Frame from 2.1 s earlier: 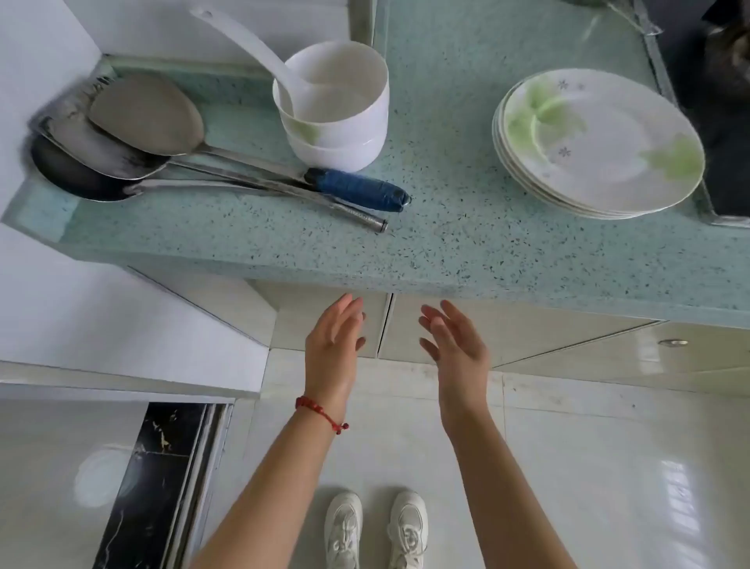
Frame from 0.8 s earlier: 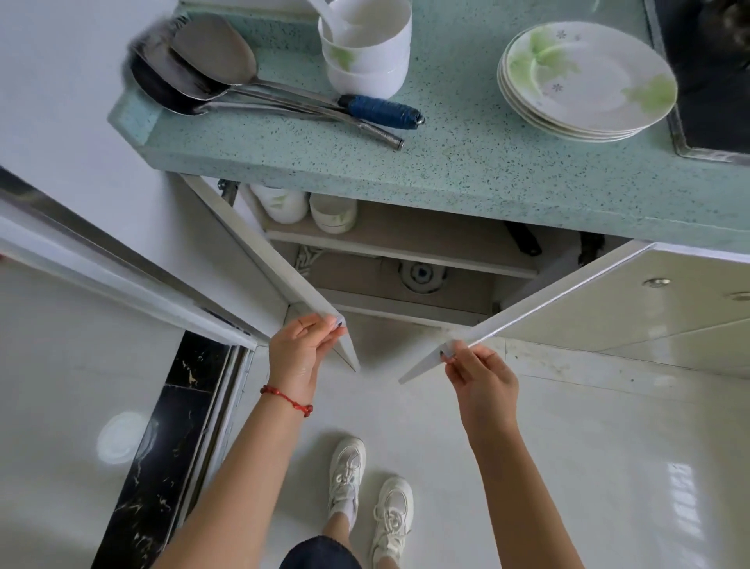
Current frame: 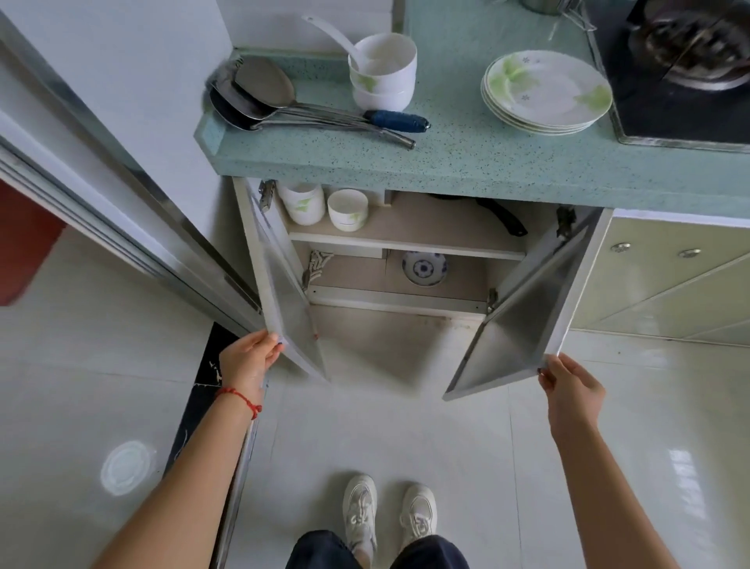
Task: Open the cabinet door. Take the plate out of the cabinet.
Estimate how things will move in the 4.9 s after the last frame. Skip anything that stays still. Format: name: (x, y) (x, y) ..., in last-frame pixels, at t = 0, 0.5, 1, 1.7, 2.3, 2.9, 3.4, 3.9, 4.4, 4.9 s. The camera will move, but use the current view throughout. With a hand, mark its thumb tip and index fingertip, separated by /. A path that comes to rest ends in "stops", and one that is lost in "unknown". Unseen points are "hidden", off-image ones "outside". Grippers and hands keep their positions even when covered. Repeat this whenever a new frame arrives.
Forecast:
left cabinet door: (279, 287) (279, 288) (192, 347) stops
right cabinet door: (530, 317) (540, 327) (520, 335) stops
blue and white floral plate: (424, 266) (424, 266) (424, 266) (424, 266) (424, 266) (424, 266) (423, 269) (423, 273) (428, 293) (444, 302)
left hand: (277, 332)/(277, 326) (264, 339)/(268, 337) (368, 361)/(357, 346) (415, 318)/(401, 299) (408, 301)/(399, 287) (407, 273)/(400, 263) (406, 265)/(408, 260) (406, 273)/(404, 266) (408, 296)/(408, 287) (416, 308)/(418, 296)
right hand: (544, 354)/(549, 351) (592, 380)/(595, 374) (525, 377)/(533, 369) (490, 319)/(496, 305) (453, 305)/(460, 296) (442, 278)/(446, 272) (442, 271)/(441, 270) (443, 275)/(442, 273) (453, 297)/(450, 290) (472, 316)/(470, 306)

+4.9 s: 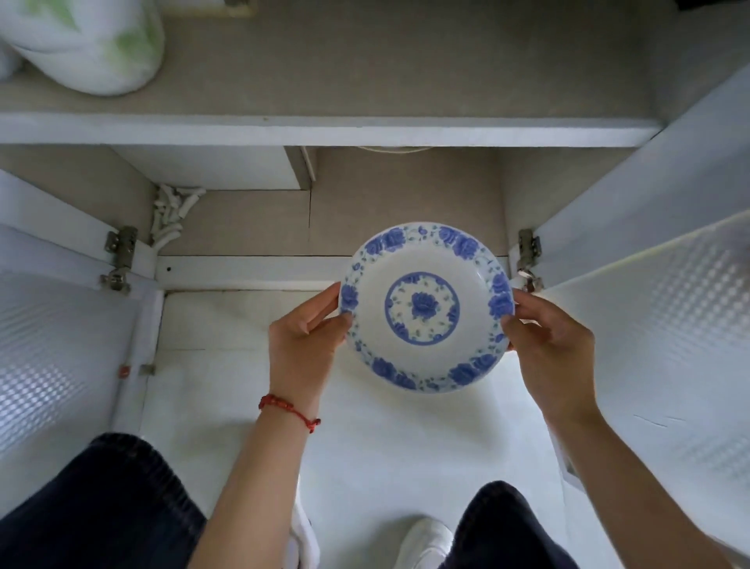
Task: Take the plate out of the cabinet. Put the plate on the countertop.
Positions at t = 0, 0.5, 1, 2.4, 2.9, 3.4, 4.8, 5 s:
blue and white floral plate: (425, 306) (688, 536) hidden hidden hidden hidden hidden hidden
left hand: (350, 313)/(351, 277) (347, 442)/(370, 338) unknown
right hand: (503, 315)/(498, 291) (748, 463)/outside unknown

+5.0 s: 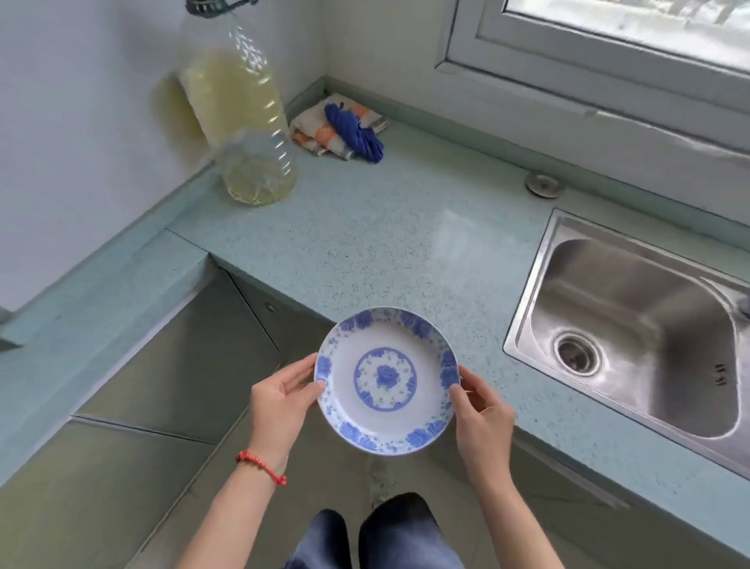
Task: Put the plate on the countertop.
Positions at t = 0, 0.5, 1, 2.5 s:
blue and white floral plate: (387, 380) (388, 294) (401, 254) (445, 201)
left hand: (326, 382)/(323, 350) (336, 295)/(336, 266) (360, 242)/(366, 221) (411, 194)/(411, 184)
right hand: (450, 382)/(452, 362) (443, 300)/(442, 283) (444, 275)/(451, 265) (482, 211)/(485, 206)

